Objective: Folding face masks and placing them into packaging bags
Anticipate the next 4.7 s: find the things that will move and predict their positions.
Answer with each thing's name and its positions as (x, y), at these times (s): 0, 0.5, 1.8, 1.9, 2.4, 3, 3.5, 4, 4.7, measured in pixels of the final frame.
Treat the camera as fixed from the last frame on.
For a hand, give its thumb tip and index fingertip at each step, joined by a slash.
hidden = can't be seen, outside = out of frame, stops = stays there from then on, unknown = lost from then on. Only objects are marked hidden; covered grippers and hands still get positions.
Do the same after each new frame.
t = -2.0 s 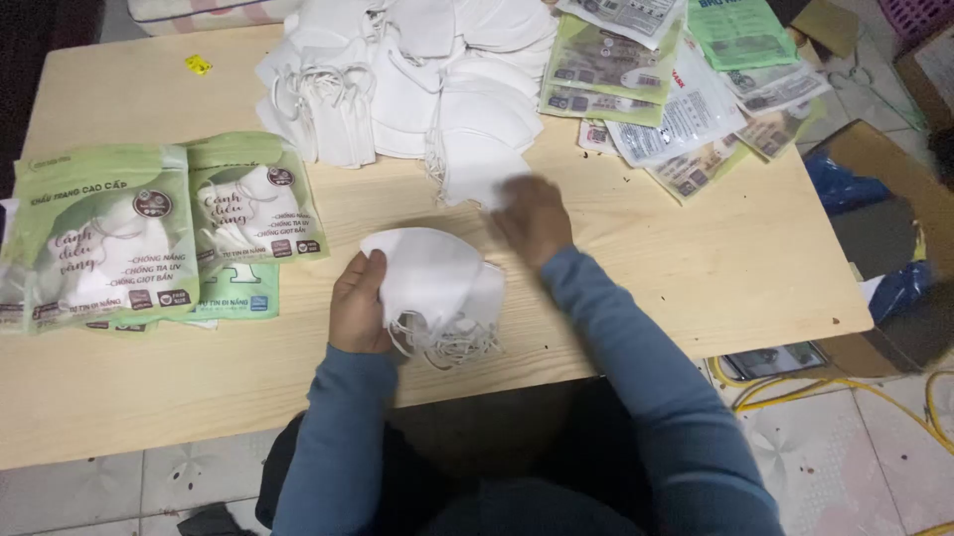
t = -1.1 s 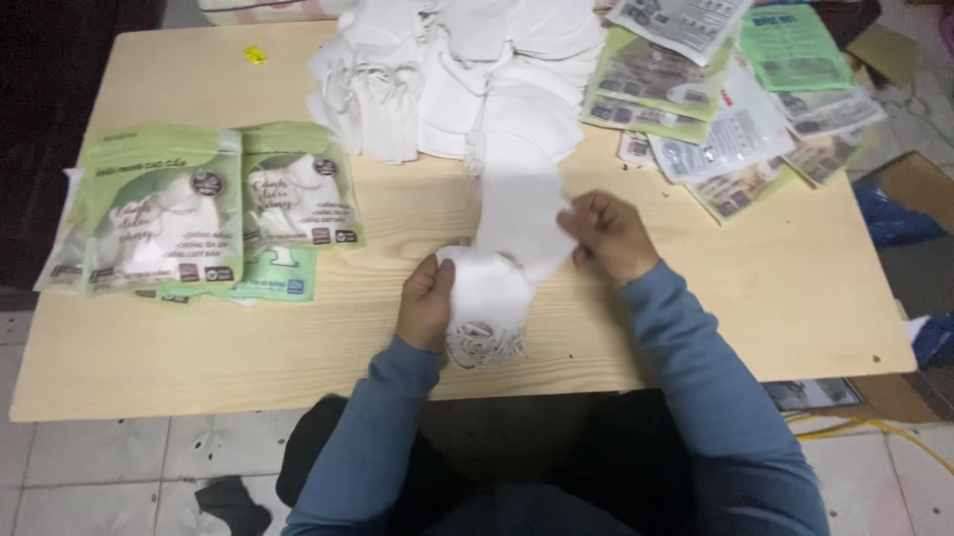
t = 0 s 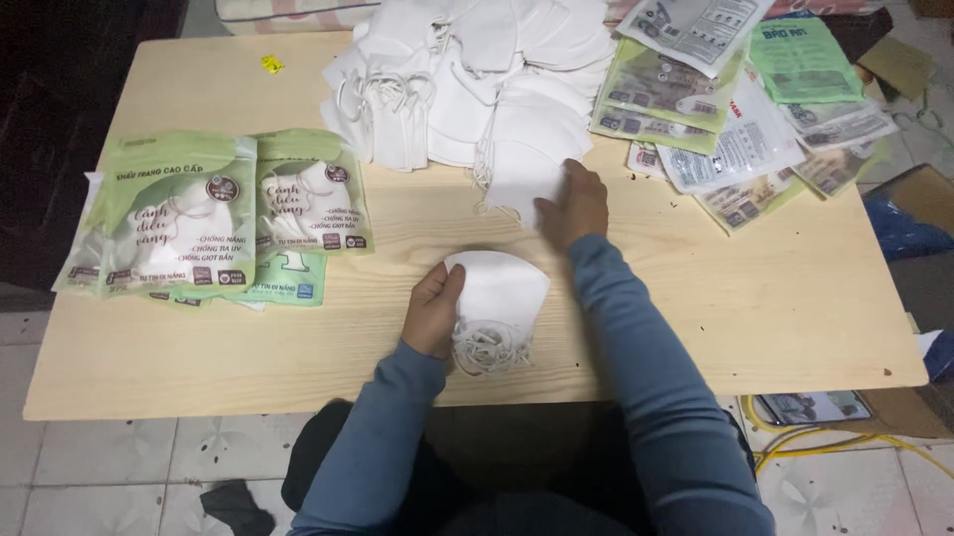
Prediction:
stack of white face masks: (496, 302) (496, 304) (463, 280) (450, 269) (443, 272) (490, 298) (479, 291) (491, 291) (490, 292)
bunch of white face masks: hidden hidden (552, 331) (533, 321) (539, 230) (500, 202) stops
white face mask: (525, 179) (538, 215) hidden hidden hidden hidden hidden hidden hidden
white face mask: hidden hidden hidden hidden hidden (528, 206) (545, 252) (502, 285) (493, 287)
left hand: (458, 264)/(471, 259) (456, 268)/(470, 268) (438, 256)/(439, 259) (422, 251)/(430, 239) (406, 252)/(414, 252) (460, 272)/(467, 265) (456, 263)/(468, 258) (447, 257)/(468, 253) (448, 262)/(469, 258)
right hand: (542, 201)/(570, 163) (577, 206)/(580, 200) (501, 297)/(512, 247) (486, 328)/(494, 262) (504, 245)/(516, 189) (555, 207)/(557, 190) (567, 228)/(574, 213) (525, 258)/(532, 246) (517, 250)/(521, 243)

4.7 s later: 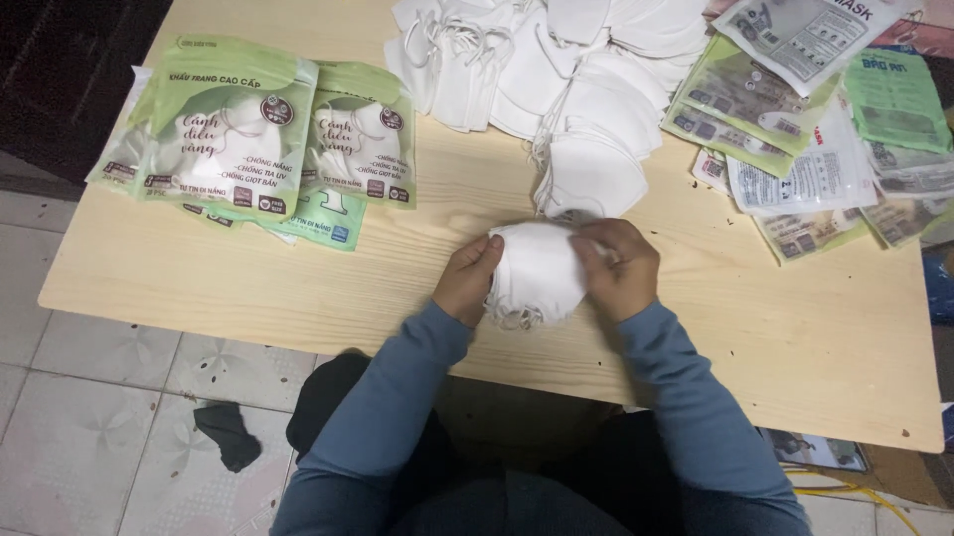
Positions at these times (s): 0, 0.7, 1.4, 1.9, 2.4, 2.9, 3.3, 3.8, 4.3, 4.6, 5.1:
white face mask: hidden hidden (587, 185) (610, 222) (547, 271) hidden hidden hidden hidden hidden hidden
white face mask: hidden hidden hidden hidden (600, 187) (600, 187) (620, 188) (539, 273) hidden hidden hidden
white face mask: hidden hidden hidden hidden hidden hidden hidden (599, 174) (583, 177) (597, 189) (540, 268)
left hand: (497, 235)/(517, 235) (510, 241)/(522, 238) (509, 239)/(521, 238) (502, 239)/(511, 234) (518, 240)/(528, 232) (511, 249)/(515, 228) (513, 259)/(533, 246) (502, 243)/(507, 254) (515, 240)/(516, 253) (494, 234)/(501, 238) (501, 228)/(521, 234)
right hand: (573, 237)/(578, 231) (561, 251)/(566, 247) (619, 187)/(637, 173) (657, 217)/(670, 210) (576, 262)/(583, 260) (611, 229)/(669, 183) (660, 202)/(668, 199) (577, 246)/(587, 235) (604, 196)/(622, 187) (618, 219)/(634, 212) (562, 287)/(568, 268)

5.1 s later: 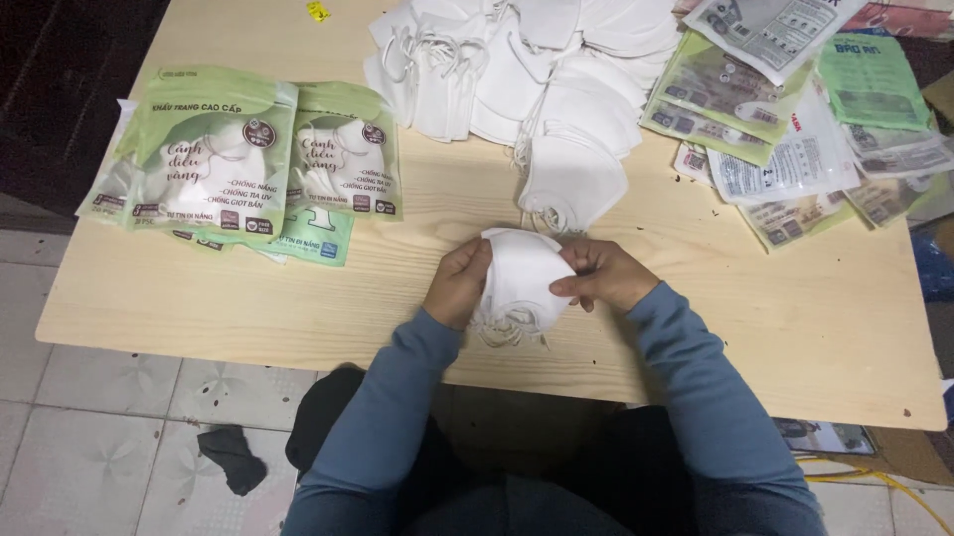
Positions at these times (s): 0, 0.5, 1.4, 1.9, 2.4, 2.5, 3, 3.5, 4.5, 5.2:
white face mask: (575, 180) (575, 180) (582, 195) (532, 269) hidden hidden hidden hidden hidden hidden
white face mask: hidden hidden hidden (572, 179) (572, 179) (568, 177) (579, 185) (528, 268) hidden hidden
right hand: (551, 291)/(556, 272) (549, 262)/(554, 249) (627, 192)/(634, 190) (565, 260)/(572, 256) (593, 202)/(612, 179) (587, 202)/(618, 172) (613, 197)/(621, 196) (555, 264)/(562, 263) (592, 201)/(630, 165) (595, 199)/(623, 172)

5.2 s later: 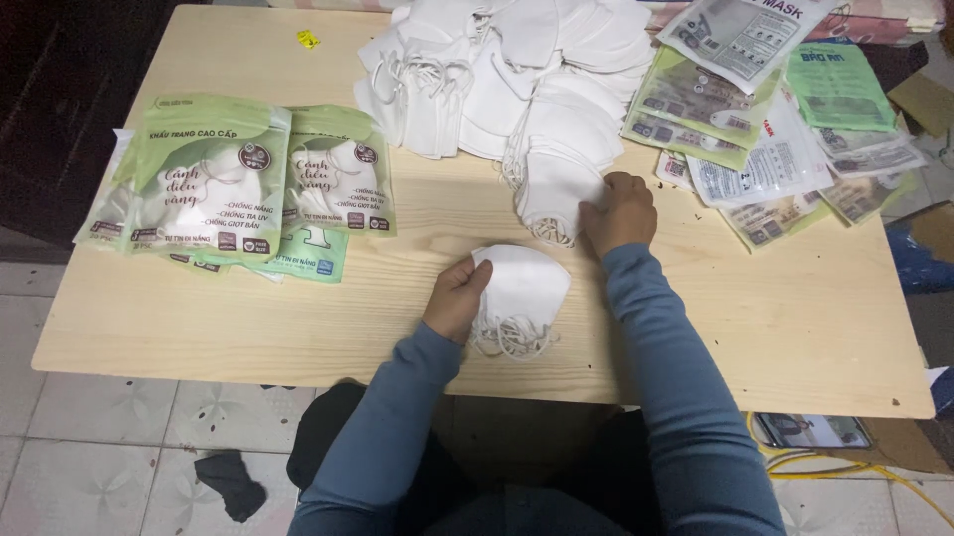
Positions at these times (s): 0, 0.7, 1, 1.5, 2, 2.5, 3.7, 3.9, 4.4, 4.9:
white face mask: (560, 188) (557, 188) (557, 188) (566, 219) (524, 283) hidden hidden hidden hidden hidden
white face mask: hidden hidden hidden hidden (557, 184) (557, 184) (553, 190) (556, 211) (524, 290) hidden
left hand: (489, 259)/(499, 256) (488, 258)/(501, 256) (491, 259)/(503, 257) (486, 257)/(497, 255) (490, 254)/(504, 252) (490, 256)/(502, 256) (495, 290)/(507, 279) (499, 276)/(506, 272) (484, 249)/(498, 261) (493, 263)/(504, 247)
right hand: (584, 208)/(609, 182) (579, 206)/(595, 182) (579, 207)/(594, 185) (580, 227)/(592, 213) (529, 286)/(540, 269) (562, 233)/(571, 219) (588, 184)/(598, 180) (596, 199)/(602, 190) (552, 271)/(557, 260) (529, 285)/(539, 246)

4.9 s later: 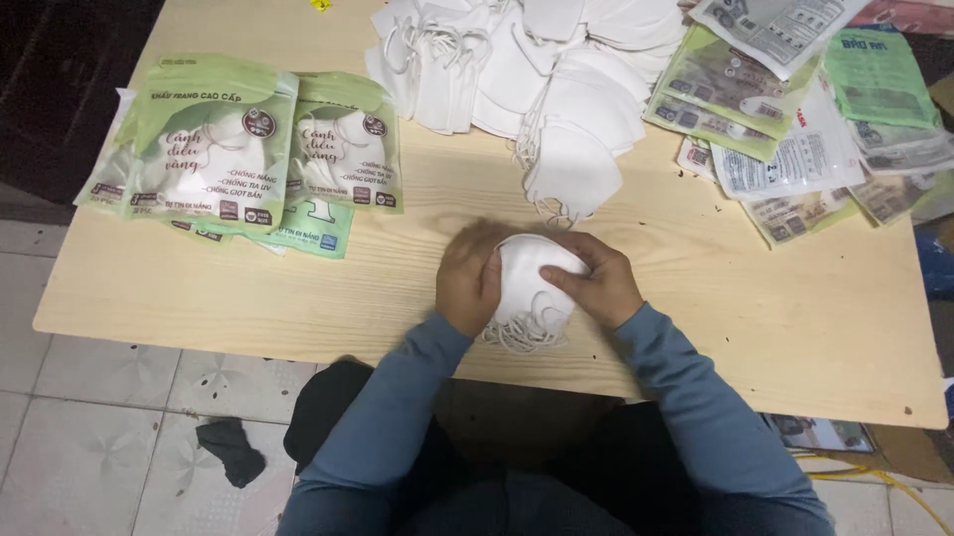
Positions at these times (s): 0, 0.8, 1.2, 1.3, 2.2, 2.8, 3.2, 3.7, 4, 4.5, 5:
stack of white face masks: (531, 286) (534, 282) (526, 279) (517, 272) (522, 297) (523, 297) (528, 296) stops
small bunch of white face masks: (574, 170) (574, 170) (574, 170) (574, 170) (571, 173) (632, 243) (628, 235) (643, 231) (655, 228) (655, 228) (637, 230)
white face mask: hidden hidden hidden hidden hidden hidden hidden (620, 218) (554, 275) hidden hidden
left hand: (500, 246)/(513, 230) (483, 232)/(502, 236) (491, 230)/(503, 242) (468, 225)/(480, 232) (491, 259)/(500, 268) (494, 261)/(499, 267) (498, 256)/(503, 272) (511, 249)/(522, 253) (499, 245)/(509, 243) (496, 251)/(512, 248) (498, 249)/(513, 252)
right hand: (537, 271)/(549, 231) (579, 261)/(582, 245) (567, 253)/(566, 242) (578, 237)/(570, 234) (605, 177)/(619, 169) (647, 238)/(667, 212) (647, 233)/(664, 226) (650, 205)/(659, 196) (572, 258)/(574, 249) (566, 245)/(570, 236) (637, 238)/(670, 199)

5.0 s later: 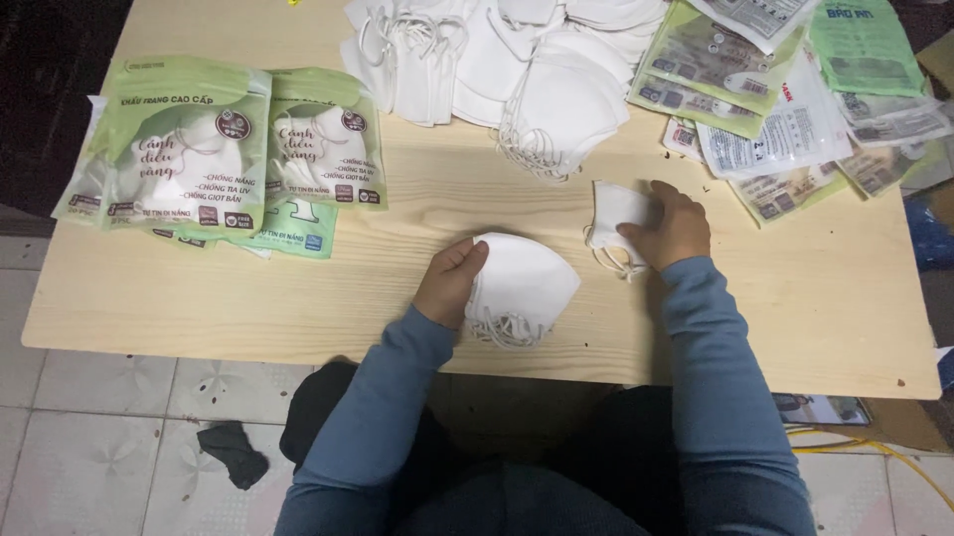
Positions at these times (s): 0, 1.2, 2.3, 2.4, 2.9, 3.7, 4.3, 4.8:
stack of white face masks: (520, 286) (511, 288) (516, 286) (523, 286) (517, 291) (516, 294) (404, 209) (457, 244)
small bunch of white face masks: (623, 219) (641, 215) (641, 215) (609, 221) (615, 229) (516, 288) hidden hidden
white face mask: hidden (571, 260) (522, 277) hidden hidden hidden hidden hidden
bunch of white face masks: hidden hidden hidden hidden hidden hidden (503, 285) (558, 165)
left hand: (483, 245)/(498, 247) (477, 248)/(489, 249) (483, 240)/(497, 240) (484, 238)/(499, 238) (482, 265)/(479, 223) (492, 247)/(500, 249) (366, 211)/(371, 188) (422, 220)/(430, 202)
right hand: (624, 227)/(656, 185) (577, 256)/(583, 218) (545, 250)/(555, 230) (605, 218)/(614, 209) (637, 227)/(646, 215) (528, 262)/(533, 245) (493, 283)/(507, 227) (573, 174)/(586, 137)

